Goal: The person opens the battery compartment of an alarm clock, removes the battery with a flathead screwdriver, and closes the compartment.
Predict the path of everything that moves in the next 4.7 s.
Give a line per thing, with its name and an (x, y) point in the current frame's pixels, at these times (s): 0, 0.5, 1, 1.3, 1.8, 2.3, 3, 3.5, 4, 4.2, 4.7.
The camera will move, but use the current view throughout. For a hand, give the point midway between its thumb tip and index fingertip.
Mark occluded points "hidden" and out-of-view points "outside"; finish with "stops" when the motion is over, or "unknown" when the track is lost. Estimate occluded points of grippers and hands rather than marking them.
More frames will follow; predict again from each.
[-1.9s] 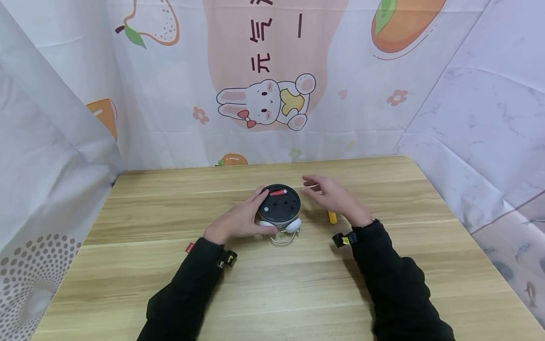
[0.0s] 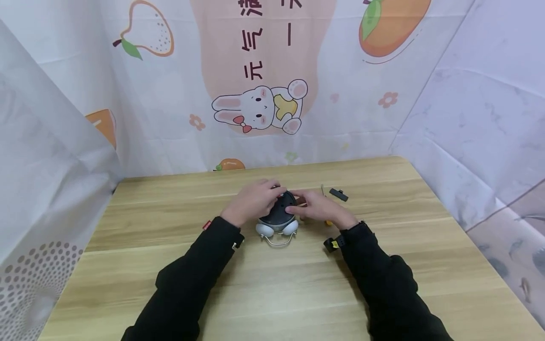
red battery: hidden hidden hidden hidden (262, 180) (237, 196) (221, 197) stops
left hand: (286, 196) (287, 197) (285, 196) (285, 195) (272, 183) (246, 197) (229, 198) stops

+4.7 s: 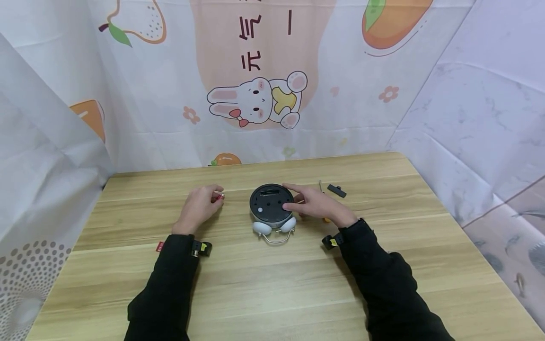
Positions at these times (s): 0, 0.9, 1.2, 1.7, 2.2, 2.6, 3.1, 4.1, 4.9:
left hand: (226, 196) (226, 198) (228, 194) (263, 196) (272, 208) (270, 207) unknown
right hand: (288, 196) (287, 196) (287, 196) (288, 197) (288, 196) (288, 196) (300, 187) (341, 190) (342, 192)

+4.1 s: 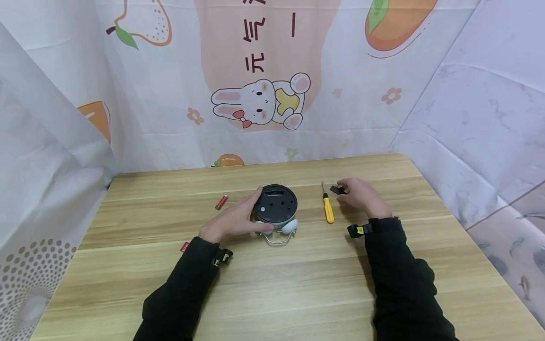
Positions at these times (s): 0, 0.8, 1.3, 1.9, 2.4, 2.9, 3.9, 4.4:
black battery cover: (338, 190) (337, 191) (337, 191) (316, 178) (292, 179) (274, 188) stops
right hand: (343, 191) (345, 193) (344, 194) (323, 180) (300, 182) (284, 187) stops

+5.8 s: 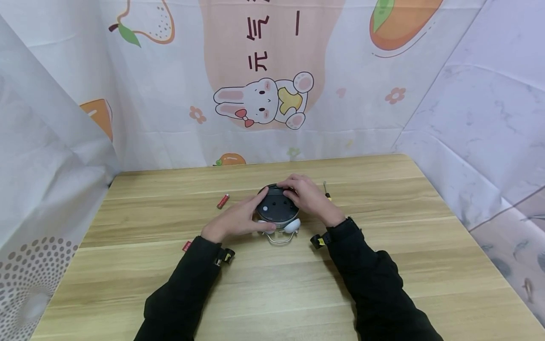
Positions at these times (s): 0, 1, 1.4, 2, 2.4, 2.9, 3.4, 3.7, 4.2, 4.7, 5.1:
right hand: (285, 190) (285, 190) (286, 191) (285, 192) (284, 193) (286, 191) (297, 203) (295, 215) stops

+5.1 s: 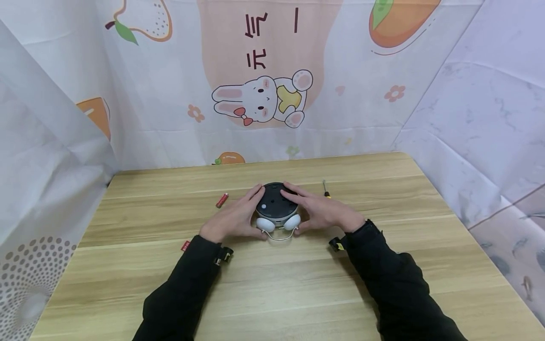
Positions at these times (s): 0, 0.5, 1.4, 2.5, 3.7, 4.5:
left hand: (271, 212) (272, 212) (275, 210) (273, 196) (268, 200) (271, 204)
right hand: (292, 214) (292, 212) (292, 205) (291, 190) (294, 190) (294, 202)

